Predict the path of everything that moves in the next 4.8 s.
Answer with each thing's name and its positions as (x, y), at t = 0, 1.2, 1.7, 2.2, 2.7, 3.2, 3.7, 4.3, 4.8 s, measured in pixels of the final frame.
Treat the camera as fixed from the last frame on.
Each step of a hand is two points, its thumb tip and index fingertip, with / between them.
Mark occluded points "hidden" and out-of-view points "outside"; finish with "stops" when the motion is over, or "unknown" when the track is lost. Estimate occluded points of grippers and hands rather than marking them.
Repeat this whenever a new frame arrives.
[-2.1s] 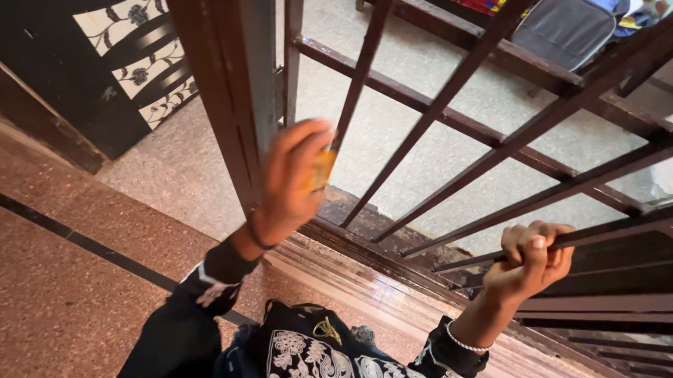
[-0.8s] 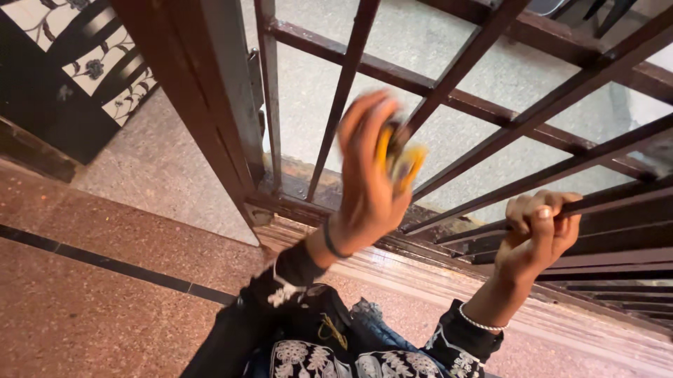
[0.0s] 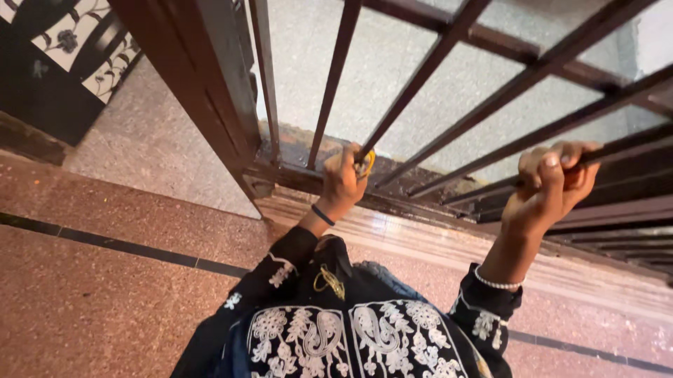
yellow patterned cloth: (364, 163) (317, 180) (379, 169) (364, 171) (344, 174) (316, 178) (370, 86) (321, 161) (315, 156)
left hand: (364, 157)/(361, 149) (311, 186)/(315, 180) (385, 202)/(374, 194) (436, 209)/(424, 208) (334, 199)/(351, 183) (299, 182)/(301, 166) (349, 74)/(359, 48) (319, 153)/(320, 146) (326, 157)/(317, 149)
right hand: (548, 156)/(569, 158) (566, 157)/(580, 157) (565, 162)/(581, 168) (564, 151)/(578, 159) (562, 155)/(572, 165) (577, 174)/(589, 178) (549, 185)/(576, 181) (539, 175)/(537, 184) (528, 157)/(523, 169)

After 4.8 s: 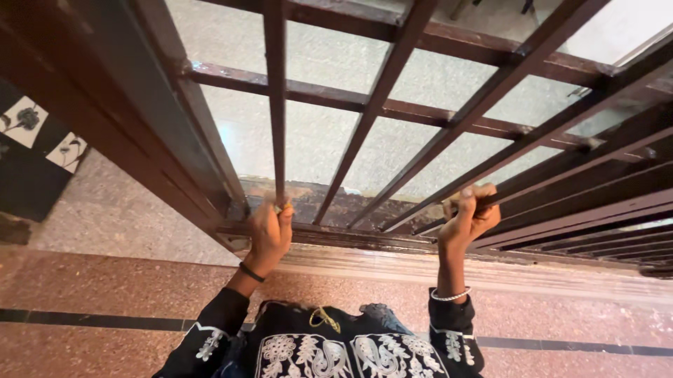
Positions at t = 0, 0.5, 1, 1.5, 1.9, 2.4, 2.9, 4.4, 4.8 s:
yellow patterned cloth: (281, 208) (278, 220) (291, 200) (337, 198) (403, 204) (351, 205) (259, 208) (375, 213) (320, 210)
left hand: (291, 208)/(283, 201) (271, 225)/(268, 215) (296, 227)/(297, 215) (344, 231)/(343, 218) (409, 235)/(415, 221) (350, 237)/(356, 221) (281, 246)/(265, 224) (377, 257)/(378, 238) (325, 246)/(321, 227)
right hand: (470, 190)/(468, 201) (475, 190)/(471, 192) (454, 193)/(457, 194) (424, 197)/(446, 184) (416, 194)/(437, 179) (419, 206)/(439, 189) (389, 250)/(433, 231) (375, 257)/(382, 235) (315, 264)/(331, 230)

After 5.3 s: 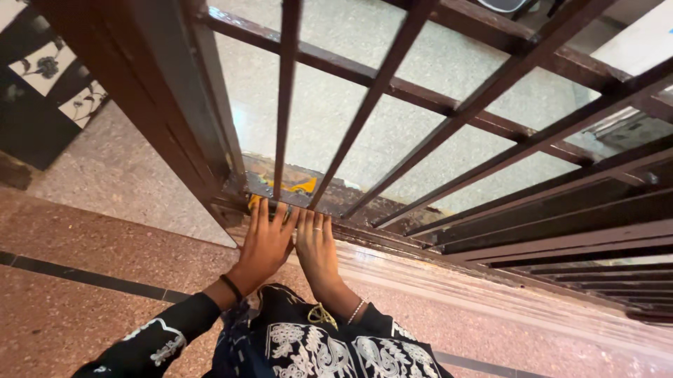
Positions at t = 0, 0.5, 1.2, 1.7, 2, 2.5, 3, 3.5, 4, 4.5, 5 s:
yellow patterned cloth: (284, 197) (376, 220) (299, 187) (342, 197) (415, 215) (384, 203) (361, 209) (296, 228) (291, 191) (278, 217) (307, 130)
left hand: (293, 238)/(296, 205) (374, 255)/(386, 241) (298, 233)/(307, 207) (363, 252)/(372, 223) (412, 259)/(421, 244) (376, 243)/(392, 230) (356, 264)/(368, 236) (297, 246)/(294, 232) (281, 199)/(282, 185) (277, 196)/(271, 183) (336, 140)/(328, 128)
right hand: (304, 237)/(305, 208) (395, 265)/(400, 246) (316, 238)/(317, 212) (359, 267)/(375, 235) (403, 274)/(425, 247) (382, 250)/(391, 231) (364, 267)/(375, 240) (297, 253)/(307, 216) (324, 245)/(352, 239) (393, 202)/(447, 218) (448, 190)/(442, 200)

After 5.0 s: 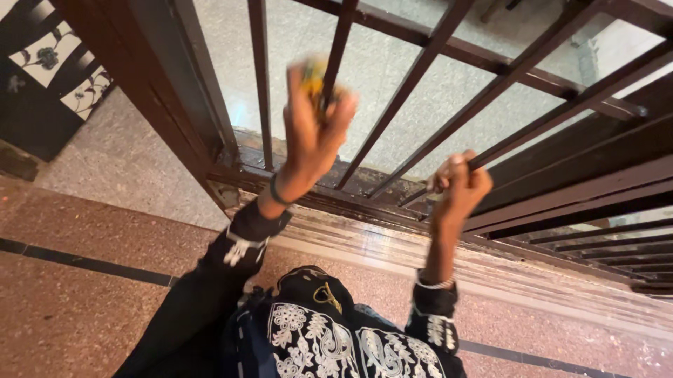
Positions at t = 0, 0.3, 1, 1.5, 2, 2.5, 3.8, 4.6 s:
yellow patterned cloth: (313, 86) (340, 48) (323, 151) (281, 112) (275, 91) (292, 137) (281, 101) (282, 160)
left hand: (343, 95)/(335, 85) (381, 48)/(365, 78) (323, 147)/(328, 135) (280, 95)/(291, 94) (267, 72)/(288, 97) (299, 140)/(306, 143) (292, 105)/(295, 102) (288, 161)/(287, 148)
right hand: (458, 153)/(453, 165) (572, 104)/(546, 136) (579, 97)/(557, 136) (590, 109)/(561, 143) (585, 133)/(557, 155) (590, 125)/(563, 153) (561, 139)/(546, 157) (553, 125)/(541, 144)

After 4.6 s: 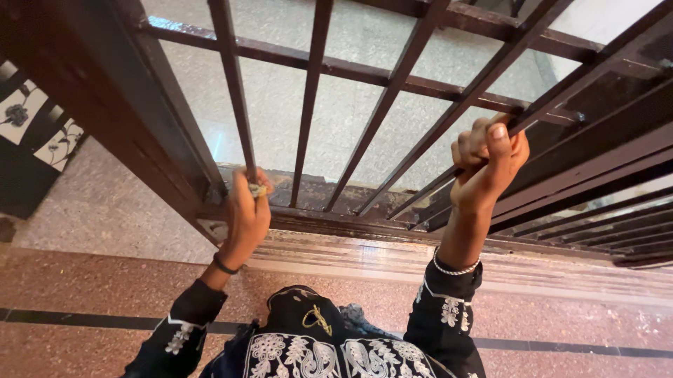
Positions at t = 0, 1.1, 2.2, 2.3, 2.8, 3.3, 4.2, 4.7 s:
yellow patterned cloth: (257, 189) (245, 149) (248, 170) (259, 177) (228, 98) (226, 103) (259, 92) (256, 117)
left hand: (262, 189)/(260, 176) (249, 129)/(260, 151) (269, 150)/(274, 160) (268, 145)/(266, 164) (264, 64)/(243, 95) (252, 76)/(249, 110) (283, 53)/(274, 79) (281, 92)/(267, 116)
right hand: (499, 126)/(493, 144) (503, 133)/(496, 151) (494, 103)/(491, 118) (489, 104)/(487, 116) (480, 110)/(478, 126) (477, 101)/(477, 118) (486, 103)/(487, 119) (480, 108)/(480, 123)

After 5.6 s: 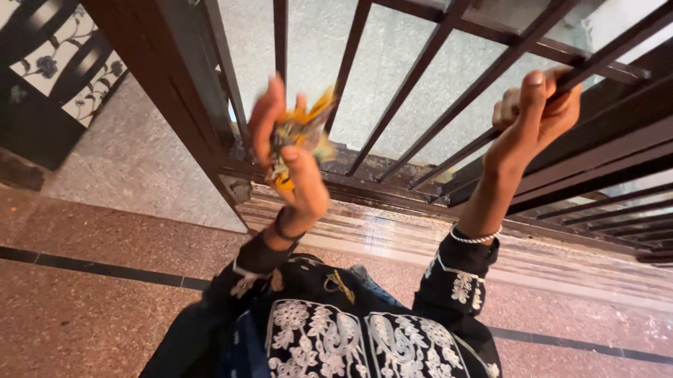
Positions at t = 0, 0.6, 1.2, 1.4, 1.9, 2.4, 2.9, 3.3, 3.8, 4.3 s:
yellow patterned cloth: (298, 136) (348, 117) (351, 147) (403, 77) (379, 91) (331, 157) (368, 77) (345, 111) (325, 153) (331, 114)
left hand: (289, 149)/(275, 101) (370, 97)/(343, 64) (355, 133)/(355, 118) (420, 71)/(406, 51) (400, 64)/(387, 61) (346, 144)/(335, 147) (392, 69)/(382, 54) (368, 89)/(361, 84) (339, 140)/(330, 140) (364, 110)/(361, 103)
right hand: (542, 72)/(543, 92) (536, 66)/(536, 89) (533, 61)/(534, 75) (535, 60)/(534, 76) (514, 70)/(525, 81) (486, 55)/(502, 66) (495, 69)/(504, 90) (486, 73)/(498, 88) (479, 62)/(492, 76) (475, 59)/(489, 72)

